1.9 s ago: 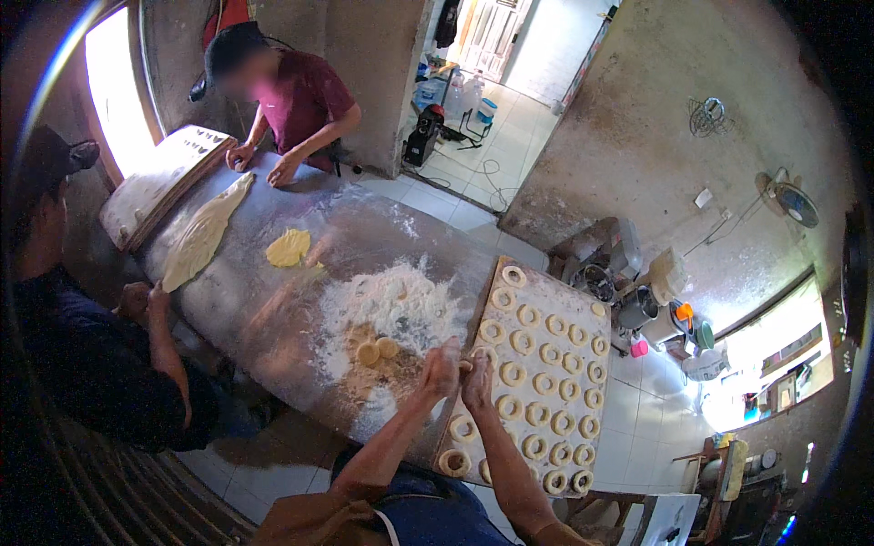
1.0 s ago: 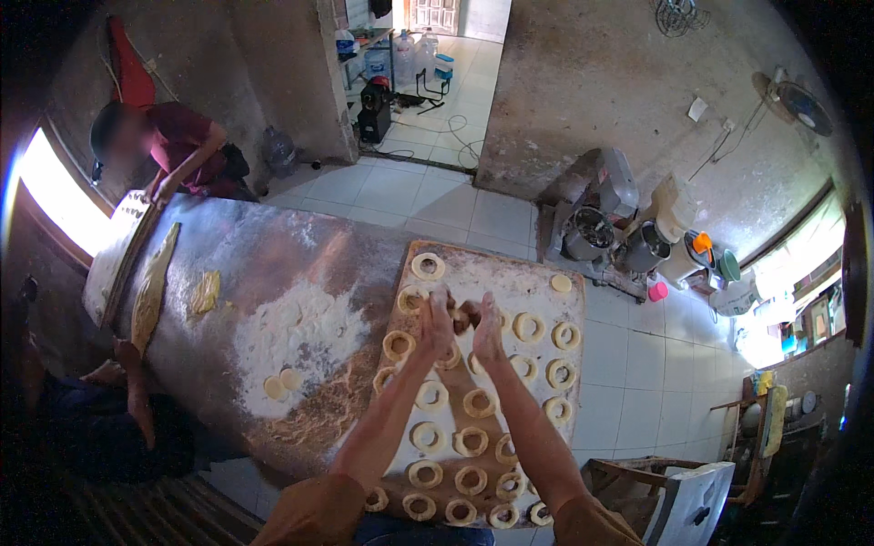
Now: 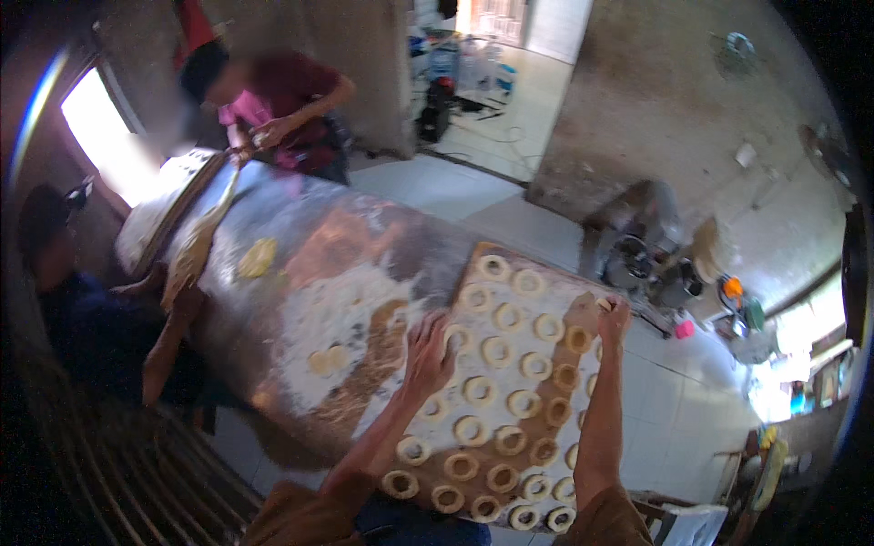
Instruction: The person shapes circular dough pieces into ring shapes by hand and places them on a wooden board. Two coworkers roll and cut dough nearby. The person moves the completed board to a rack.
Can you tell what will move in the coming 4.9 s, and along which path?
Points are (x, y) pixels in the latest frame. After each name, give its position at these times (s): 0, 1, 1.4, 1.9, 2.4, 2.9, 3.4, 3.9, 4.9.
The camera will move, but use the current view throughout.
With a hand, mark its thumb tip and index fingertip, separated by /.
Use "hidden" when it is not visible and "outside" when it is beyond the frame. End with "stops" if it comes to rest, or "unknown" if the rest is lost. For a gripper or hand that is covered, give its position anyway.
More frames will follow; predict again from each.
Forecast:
pale dough piece: (605, 303) (350, 378) (351, 382) (371, 388) (401, 383) (491, 362) (553, 322) (571, 294) (571, 294)
pale dough piece: (336, 356) (336, 356) (336, 356) (336, 356) (336, 356) (336, 356) (336, 356) (336, 356) (343, 376)
left hand: (452, 343)/(449, 320) (350, 375)/(352, 366) (326, 383)/(336, 367) (357, 364)/(368, 373) (381, 353)/(393, 361) (471, 332)/(484, 335) (535, 293)/(543, 300) (469, 333)/(461, 319) (338, 377)/(340, 366)
right hand: (591, 307)/(597, 304) (362, 384)/(369, 359) (386, 363)/(382, 371) (385, 365)/(382, 380) (419, 371)/(410, 380) (519, 352)/(489, 363) (575, 309)/(562, 311) (557, 321)/(571, 295) (356, 380)/(360, 366)

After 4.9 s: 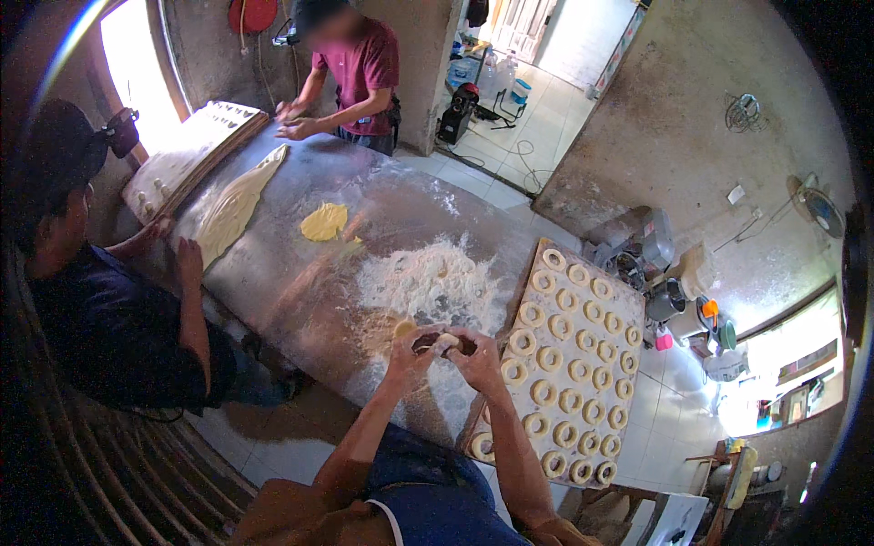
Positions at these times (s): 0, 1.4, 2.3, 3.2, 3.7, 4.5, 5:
pale dough piece: (445, 341) (488, 357) (601, 336) (627, 306) (620, 300) stops
pale dough piece: (404, 330) (404, 330) (404, 330) (404, 330) (414, 334) (427, 346) (446, 353)
left hand: (441, 342)/(439, 333) (466, 334)/(473, 344) (593, 321)/(591, 326) (529, 329)/(523, 316) (411, 340)/(399, 323) (419, 352)/(422, 339) (441, 339)/(439, 335)
right hand: (450, 347)/(453, 334) (510, 338)/(489, 359) (606, 333)/(592, 343) (603, 317)/(610, 309) (481, 339)/(488, 321) (437, 349)/(431, 331) (461, 338)/(449, 349)

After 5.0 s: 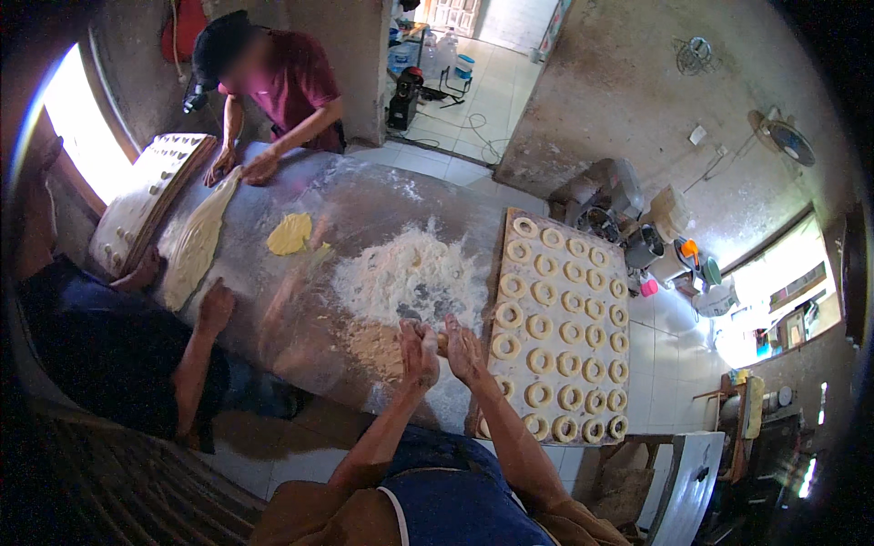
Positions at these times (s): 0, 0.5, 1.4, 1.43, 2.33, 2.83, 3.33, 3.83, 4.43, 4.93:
wooden board of dough rings: (563, 330) (563, 330) (563, 330) (563, 330) (563, 330) (554, 335) (567, 341) (617, 358) (657, 385) outside
pale dough piece: (437, 341) (508, 337) (620, 268) (618, 271) (616, 265) (616, 265) (616, 266) hidden hidden hidden
left hand: (429, 328)/(426, 325) (484, 312)/(494, 319) (609, 252)/(602, 247) (605, 255)/(598, 248) (595, 263)/(592, 248) (445, 409)/(437, 410) (454, 403)/(476, 392) (495, 439)/(512, 404) outside outside
right hand: (449, 323)/(440, 337) (518, 319)/(503, 337) (623, 271)/(629, 272) (620, 279)/(629, 277) (619, 416)/(614, 420) (626, 408)/(624, 413) (635, 398)/(625, 383) (684, 380)/(675, 361) (661, 338)/(662, 322) (616, 463)/(600, 464)

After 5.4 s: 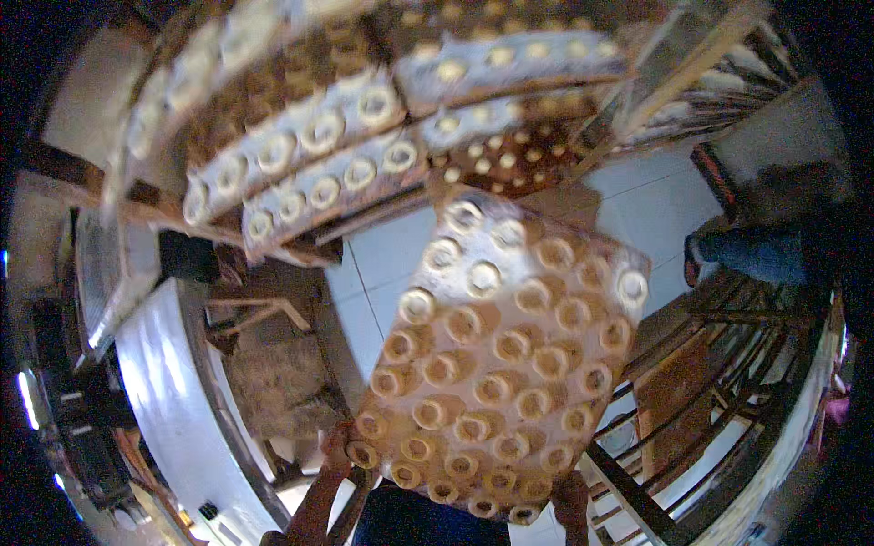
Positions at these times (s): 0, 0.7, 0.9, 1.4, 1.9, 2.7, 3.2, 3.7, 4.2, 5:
wooden board of dough rings: (498, 362) (447, 330) (447, 329) (441, 319) (427, 296) (424, 287) (413, 258) hidden hidden hidden
pale dough piece: hidden hidden hidden hidden hidden hidden hidden (749, 528) (747, 511) (793, 483)
pale dough disc: hidden hidden hidden hidden hidden hidden hidden (772, 507) (751, 490) (794, 430)
left hand: (345, 436)/(348, 425) (362, 435)/(371, 422) (362, 437)/(373, 423) (402, 443)/(393, 434) (345, 375)/(356, 363) (344, 335)/(344, 329) (402, 399)/(407, 390) (660, 475)/(652, 468) (747, 486)/(755, 482) (790, 478)/(788, 476)
right hand: (552, 483)/(557, 474) (556, 367)/(555, 351) (551, 363)/(547, 343) (549, 407)/(554, 394) (538, 329)/(534, 306) (527, 292)/(522, 279) (491, 383)/(487, 383) (712, 536)/(718, 531) (739, 511)/(742, 509) (788, 481)/(778, 496)

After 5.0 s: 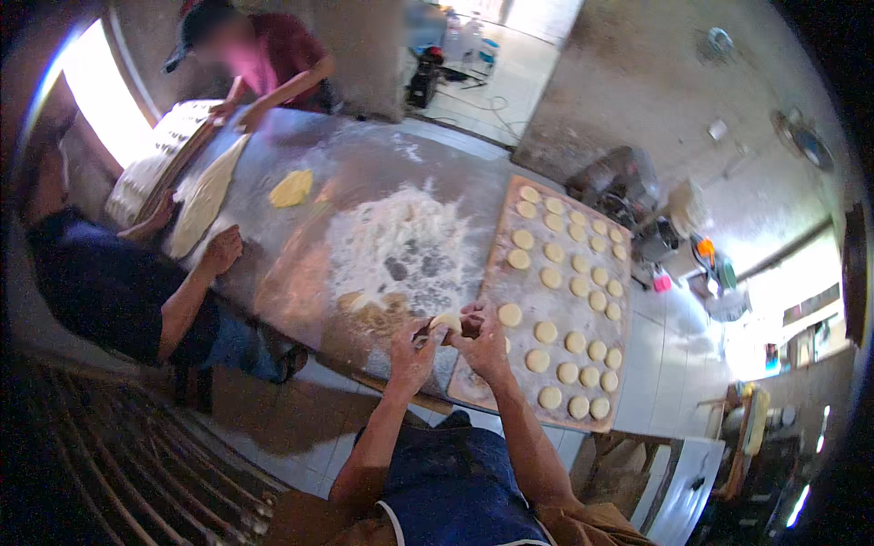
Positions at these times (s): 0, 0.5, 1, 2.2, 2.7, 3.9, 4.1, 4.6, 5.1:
pale dough piece: (445, 325) (501, 352) (513, 367) (493, 407) (473, 377) stops
pale dough piece: (539, 361) (539, 361) (539, 361) (539, 361) (539, 361) (403, 315) (409, 318) (427, 339) (450, 336)
left hand: (441, 329)/(435, 322) (485, 362)/(476, 334) (484, 348)/(494, 352) (474, 383)/(478, 396) (456, 364)/(447, 356) (397, 323)/(394, 309) (405, 320)/(406, 315) (417, 336)/(416, 320) (430, 312)/(437, 325)
right hand: (446, 332)/(464, 311) (502, 338)/(492, 327) (521, 348)/(496, 366) (493, 401)/(482, 403) (505, 389)/(521, 369) (420, 328)/(426, 311) (416, 326)/(424, 312) (447, 316)/(429, 314) (470, 321)/(449, 340)

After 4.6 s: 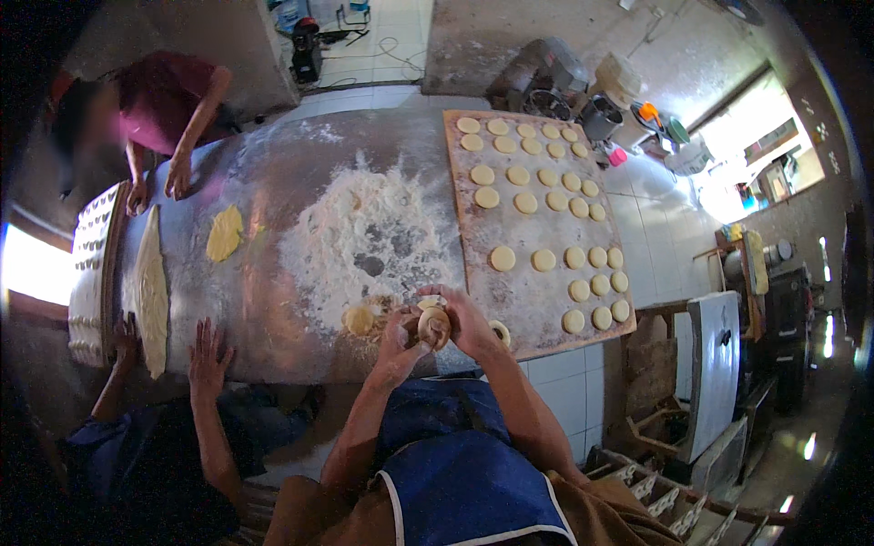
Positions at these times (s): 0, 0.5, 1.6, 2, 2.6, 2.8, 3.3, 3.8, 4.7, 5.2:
pale dough piece: (433, 325) (455, 310) (491, 312) (492, 296) stops
pale dough piece: (574, 321) (574, 321) (574, 321) (569, 318) (423, 279) (407, 272) (419, 295) (451, 303) (504, 341) (525, 347)
left hand: (421, 325)/(412, 311) (420, 294)/(432, 303) (445, 298)/(450, 298) (466, 291)/(455, 279) (382, 323)/(378, 317) (389, 313)/(381, 306) (416, 292)/(411, 278) (426, 288)/(427, 282) (485, 316)/(494, 320) (502, 324)/(501, 324)
right hand: (440, 292)/(420, 297) (467, 289)/(454, 314) (505, 309)/(503, 308) (559, 327)/(568, 305) (430, 278)/(434, 264) (412, 271)/(416, 258) (422, 300)/(423, 272) (460, 274)/(448, 279) (519, 327)/(505, 339) (541, 342)/(531, 349)

